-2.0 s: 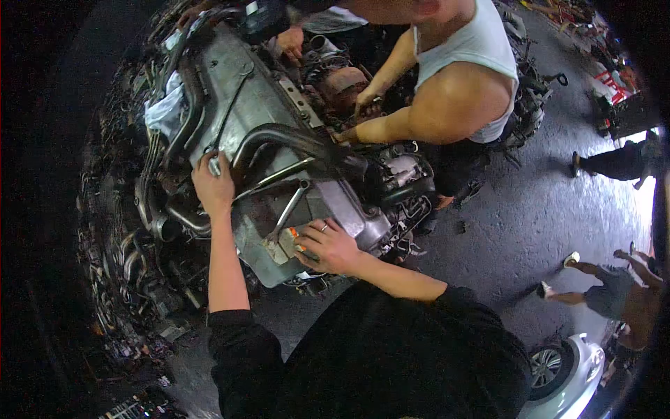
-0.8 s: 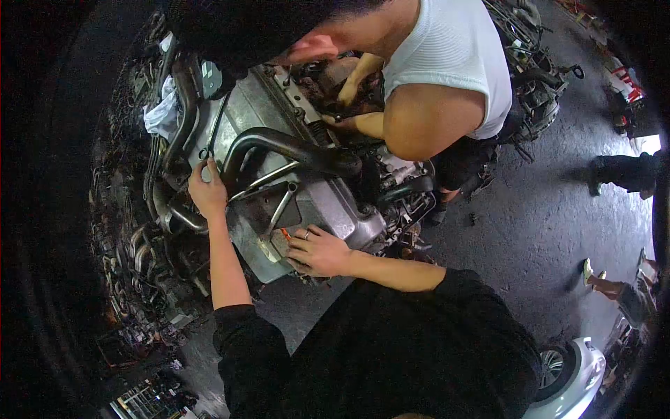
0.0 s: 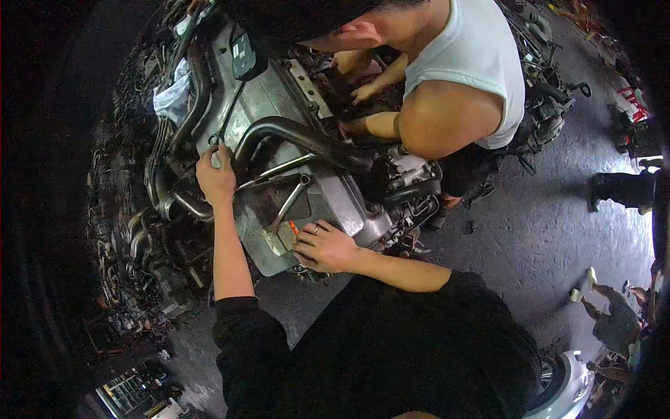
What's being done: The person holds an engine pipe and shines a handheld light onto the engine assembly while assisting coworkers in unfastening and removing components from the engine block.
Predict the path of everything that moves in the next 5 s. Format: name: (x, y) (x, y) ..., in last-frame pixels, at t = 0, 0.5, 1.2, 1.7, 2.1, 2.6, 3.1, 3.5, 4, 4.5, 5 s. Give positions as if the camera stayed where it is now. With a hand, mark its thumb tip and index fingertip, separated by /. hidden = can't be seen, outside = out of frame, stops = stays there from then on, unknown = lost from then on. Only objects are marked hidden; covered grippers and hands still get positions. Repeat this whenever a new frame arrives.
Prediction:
left hand: (223, 142)/(216, 145) (223, 141)/(216, 145) (223, 141)/(218, 144) (222, 142)/(217, 143) (218, 178)/(204, 167) (328, 304)/(313, 298) (199, 215)/(184, 206) (244, 120)/(224, 110) (235, 117)/(219, 116) (237, 115)/(228, 119) (239, 116)/(228, 121)
right hand: (300, 254)/(295, 243) (300, 255)/(297, 245) (298, 256)/(296, 243) (336, 272)/(335, 254) (461, 297)/(467, 296) (484, 295)/(488, 288) (455, 272)/(458, 272) (434, 262)/(443, 253) (436, 237)/(443, 232) (426, 216)/(431, 212) (448, 231)/(454, 227)

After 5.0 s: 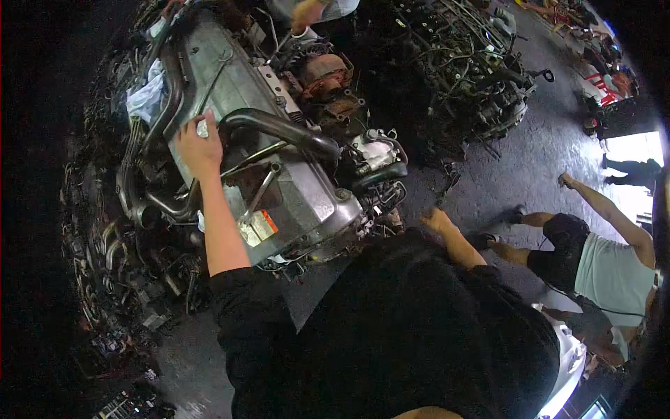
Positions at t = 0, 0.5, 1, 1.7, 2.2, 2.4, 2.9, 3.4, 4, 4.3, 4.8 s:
right hand: (418, 214)/(424, 211) (422, 245)/(428, 244) (427, 257)/(434, 257) (431, 249)/(437, 248) (431, 153)/(433, 153) (378, 103)/(380, 100) (295, 133)/(294, 117) (291, 139)/(293, 116) stops

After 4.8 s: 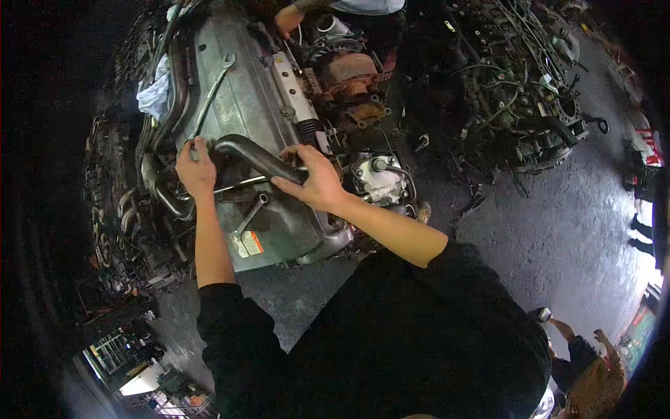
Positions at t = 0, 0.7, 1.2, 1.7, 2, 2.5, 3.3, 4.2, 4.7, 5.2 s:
right hand: (276, 179)/(285, 151) (276, 179)/(285, 152) (276, 178)/(284, 152) (276, 179)/(284, 154) (275, 179)/(284, 154) (276, 179)/(285, 154) (277, 178)/(284, 153) (277, 179)/(284, 154) (301, 101)/(311, 98) (263, 174)/(265, 151)

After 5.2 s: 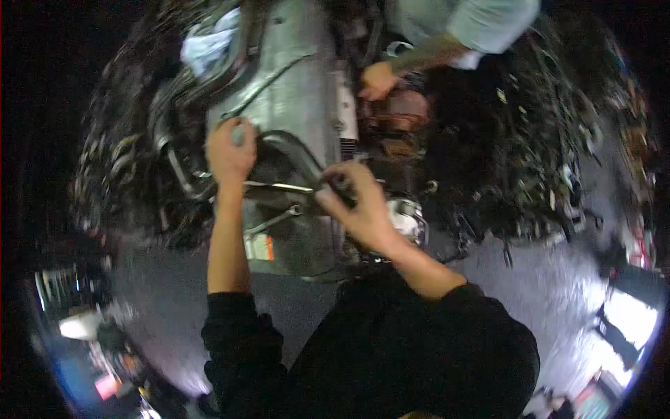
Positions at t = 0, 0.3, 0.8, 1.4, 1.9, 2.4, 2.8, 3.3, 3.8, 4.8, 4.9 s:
left hand: (249, 118)/(240, 117) (265, 120)/(260, 113) (250, 107)/(246, 103) (254, 114)/(245, 114) (254, 118)/(247, 112) (256, 116)/(250, 112) (256, 120)/(249, 118) (264, 124)/(255, 120) (252, 108)/(252, 109) (230, 106)/(228, 97) (238, 108)/(235, 104)
right hand: (322, 194)/(331, 170) (265, 298)/(251, 275) (235, 362)/(218, 339) (441, 291)/(447, 288) (422, 327)/(425, 327) (420, 343)/(416, 338) (410, 329)/(413, 328) (407, 336)/(409, 337) (413, 316)/(412, 315) stops

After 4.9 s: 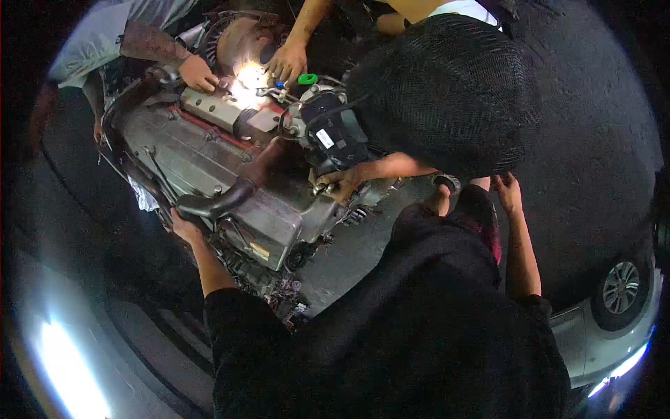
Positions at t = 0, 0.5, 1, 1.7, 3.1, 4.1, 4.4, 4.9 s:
right hand: (495, 172)/(496, 172) (497, 163)/(500, 163) (481, 154)/(487, 150) (488, 157)/(493, 156) (485, 159)/(491, 154) (482, 197)/(493, 193) (371, 238)/(368, 222) (282, 132)/(266, 116)

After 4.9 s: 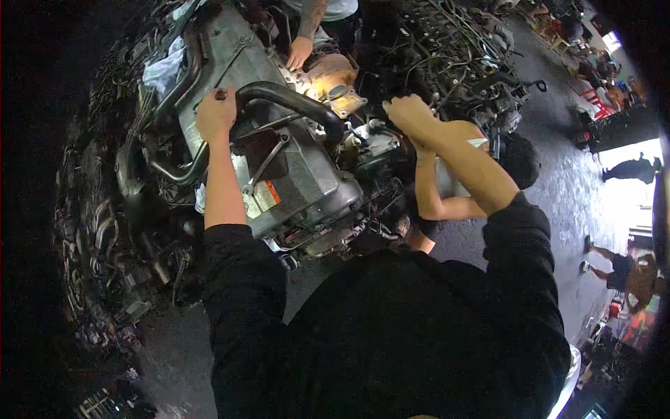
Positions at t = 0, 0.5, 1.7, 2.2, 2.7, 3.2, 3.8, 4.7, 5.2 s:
black handheld work light with green end: (414, 96) (395, 107) (426, 101) (431, 110) (439, 127) (451, 130) (440, 142) (467, 101) (409, 91)
left hand: (231, 83)/(222, 92) (231, 83)/(219, 91) (222, 87)/(219, 94) (225, 86)/(221, 92) (396, 115)/(399, 132) (407, 108)/(426, 118) (402, 118)/(410, 129) (214, 130)/(217, 126) (200, 100)/(195, 97)
right hand: (394, 120)/(389, 107) (402, 104)/(395, 85) (424, 94)/(421, 91) (431, 103)/(428, 101) (434, 123)/(432, 114) (443, 127)/(441, 118) (433, 142)/(432, 129) (482, 86)/(465, 73) (367, 69)/(370, 57)

